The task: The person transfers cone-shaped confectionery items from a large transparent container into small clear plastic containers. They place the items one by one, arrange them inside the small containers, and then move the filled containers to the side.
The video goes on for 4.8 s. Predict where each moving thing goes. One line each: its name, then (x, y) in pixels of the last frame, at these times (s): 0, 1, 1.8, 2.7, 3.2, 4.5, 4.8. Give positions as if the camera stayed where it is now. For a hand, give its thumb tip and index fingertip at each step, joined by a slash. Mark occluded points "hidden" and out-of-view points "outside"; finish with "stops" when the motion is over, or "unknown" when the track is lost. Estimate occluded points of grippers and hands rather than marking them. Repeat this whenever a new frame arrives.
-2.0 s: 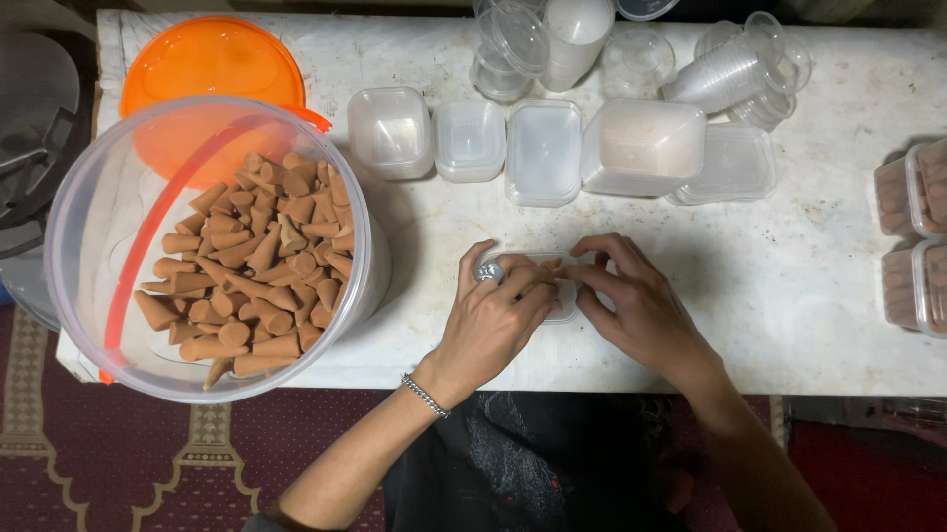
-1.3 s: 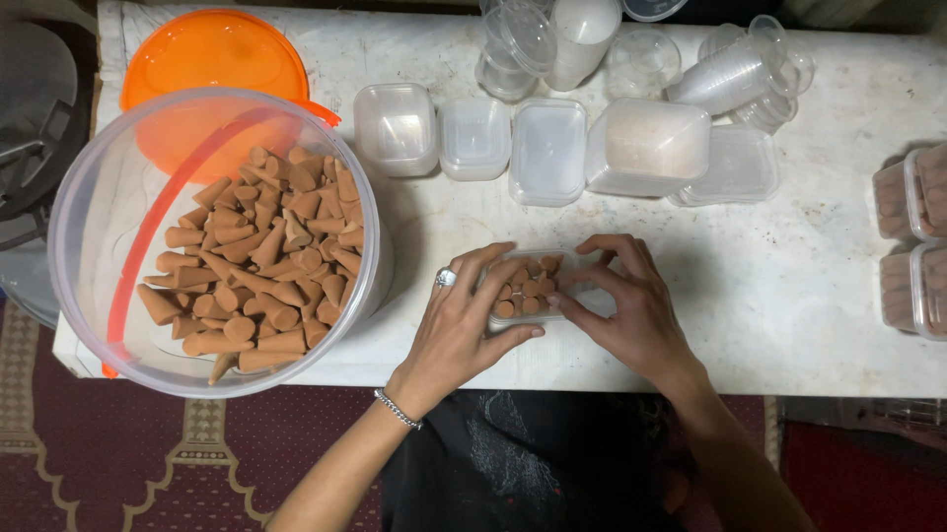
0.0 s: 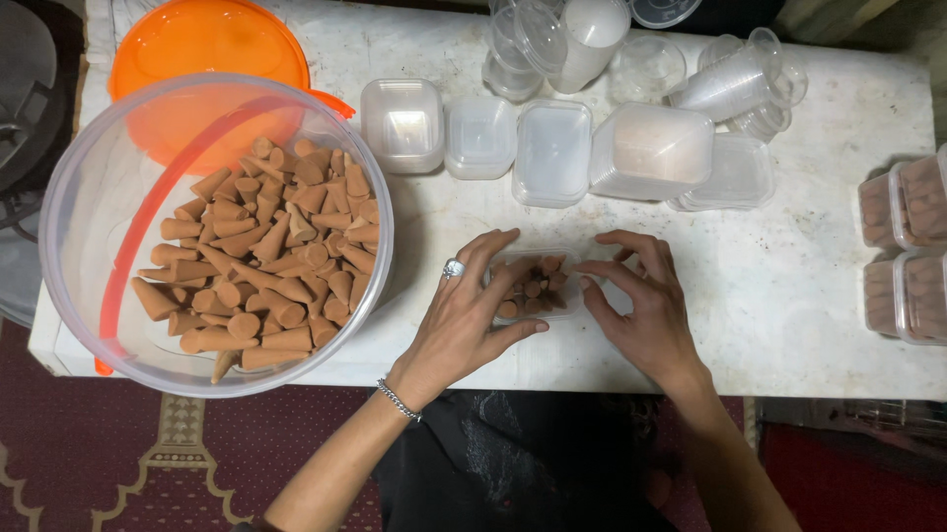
left hand: (546, 326)/(531, 270) (566, 335)/(553, 294) (544, 321)/(529, 262) (539, 320)/(530, 256) (540, 319)/(529, 266) (120, 437)/(126, 406) (28, 374)/(40, 346)
right hand: (586, 280)/(576, 271) (576, 285)/(569, 278) (559, 285)/(552, 268) (556, 290)/(547, 275) (553, 298)/(548, 268) (433, 252)/(426, 234) (255, 241)/(232, 214)

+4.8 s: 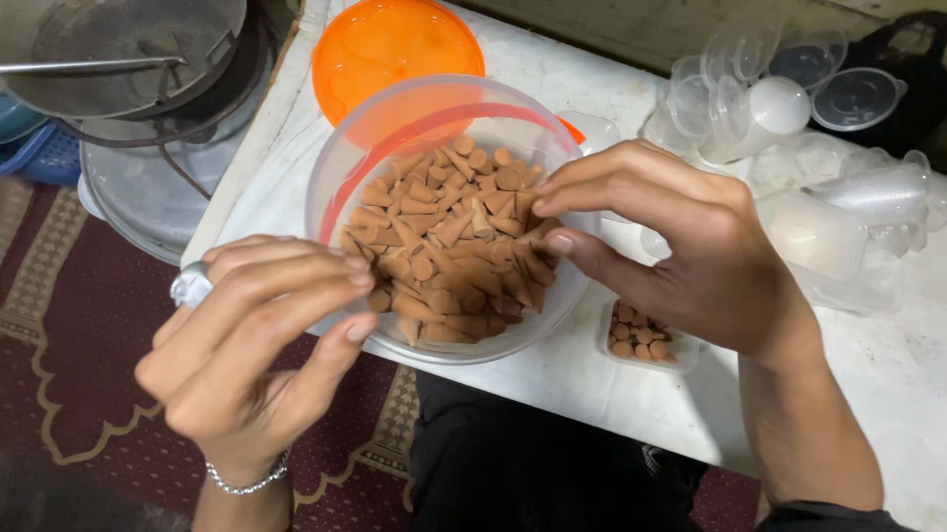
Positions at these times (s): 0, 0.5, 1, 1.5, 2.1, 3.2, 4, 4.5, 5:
brown cone-shaped sweet: hidden hidden (463, 181) (653, 224) (736, 262) (722, 349) (703, 359) (692, 365) (689, 357)
brown cone-shaped sweet: hidden hidden hidden hidden (442, 241) (681, 443) hidden hidden hidden
left hand: (374, 305)/(367, 281) (376, 198)/(368, 177) (410, 212)/(385, 220) (450, 242)/(396, 262) (445, 264)/(438, 270) (714, 464)/(686, 429) (691, 347)/(686, 346) (673, 331)/(666, 333) (679, 325)/(678, 314)
right hand: (546, 240)/(541, 213) (477, 221)/(476, 237) (493, 187)/(448, 159) (637, 229)/(645, 202) (705, 265)/(723, 244) (706, 362)/(710, 337) (682, 370)/(683, 360) (685, 370)/(690, 358) (689, 351)/(685, 342)

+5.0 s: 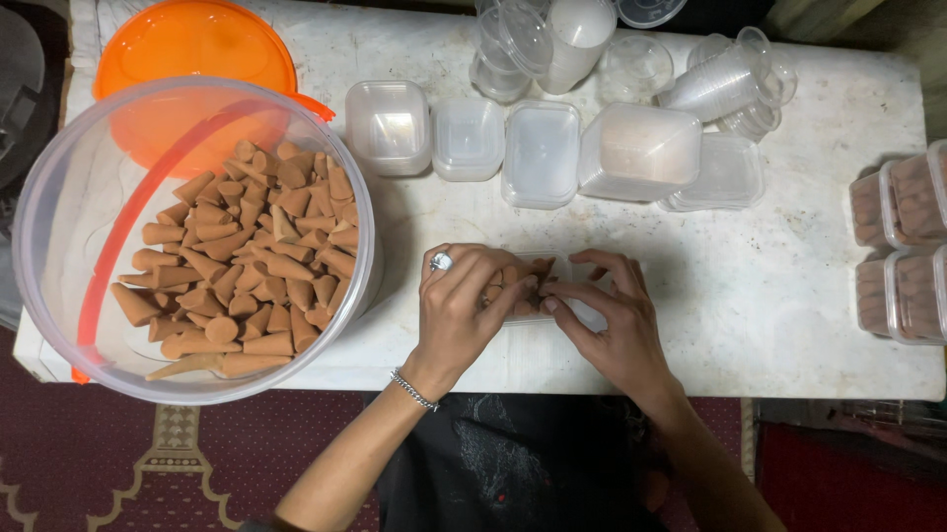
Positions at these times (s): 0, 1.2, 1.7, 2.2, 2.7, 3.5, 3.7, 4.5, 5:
brown cone-shaped sweet: hidden (544, 265) (553, 269) (576, 260) (551, 281) hidden hidden hidden hidden
left hand: (529, 275)/(518, 266) (523, 279)/(524, 261) (550, 282)/(559, 257) (568, 310)/(549, 264) (557, 304)/(543, 268) (542, 292)/(543, 276) (548, 302)/(549, 290) (546, 313)/(544, 295) (540, 313)/(526, 267)
right hand: (554, 297)/(548, 289) (574, 285)/(563, 268) (560, 280)/(562, 264) (575, 269)/(580, 246) (567, 271)/(558, 262) (582, 280)/(559, 263) (572, 287)/(571, 279) (560, 329)/(559, 316) (579, 290)/(564, 287)

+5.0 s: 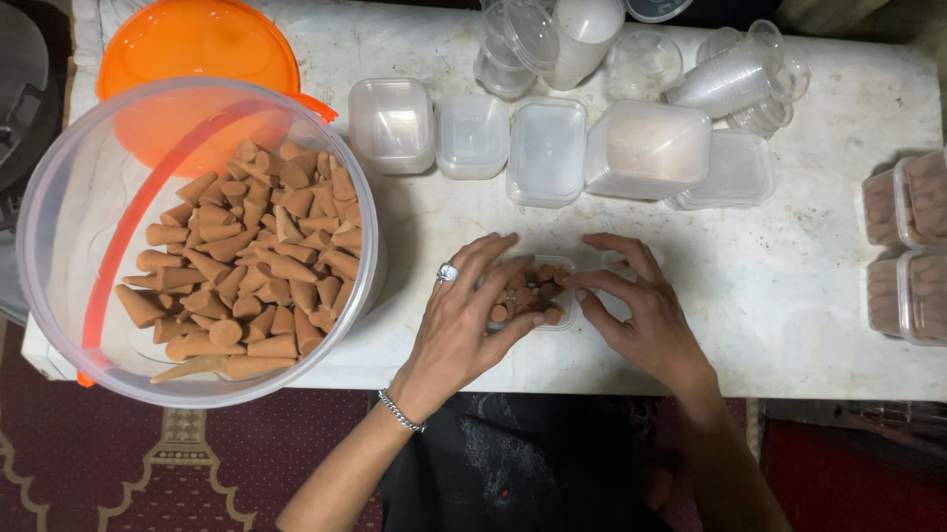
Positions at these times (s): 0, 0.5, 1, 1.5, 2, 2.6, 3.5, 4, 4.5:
left hand: (545, 314)/(530, 267) (551, 338)/(531, 272) (551, 341)/(553, 321) (549, 336)/(548, 308) (546, 333)/(546, 311) (540, 339)/(545, 308) (127, 391)/(94, 396) (95, 333)/(70, 287) (206, 339)/(186, 334)
right hand: (584, 290)/(569, 287) (589, 298)/(572, 292) (581, 316)/(563, 311) (579, 316)/(558, 304) (574, 320)/(563, 309) (570, 326)/(558, 323) (395, 253)/(385, 248) (253, 289)/(292, 274) (198, 253)/(154, 230)

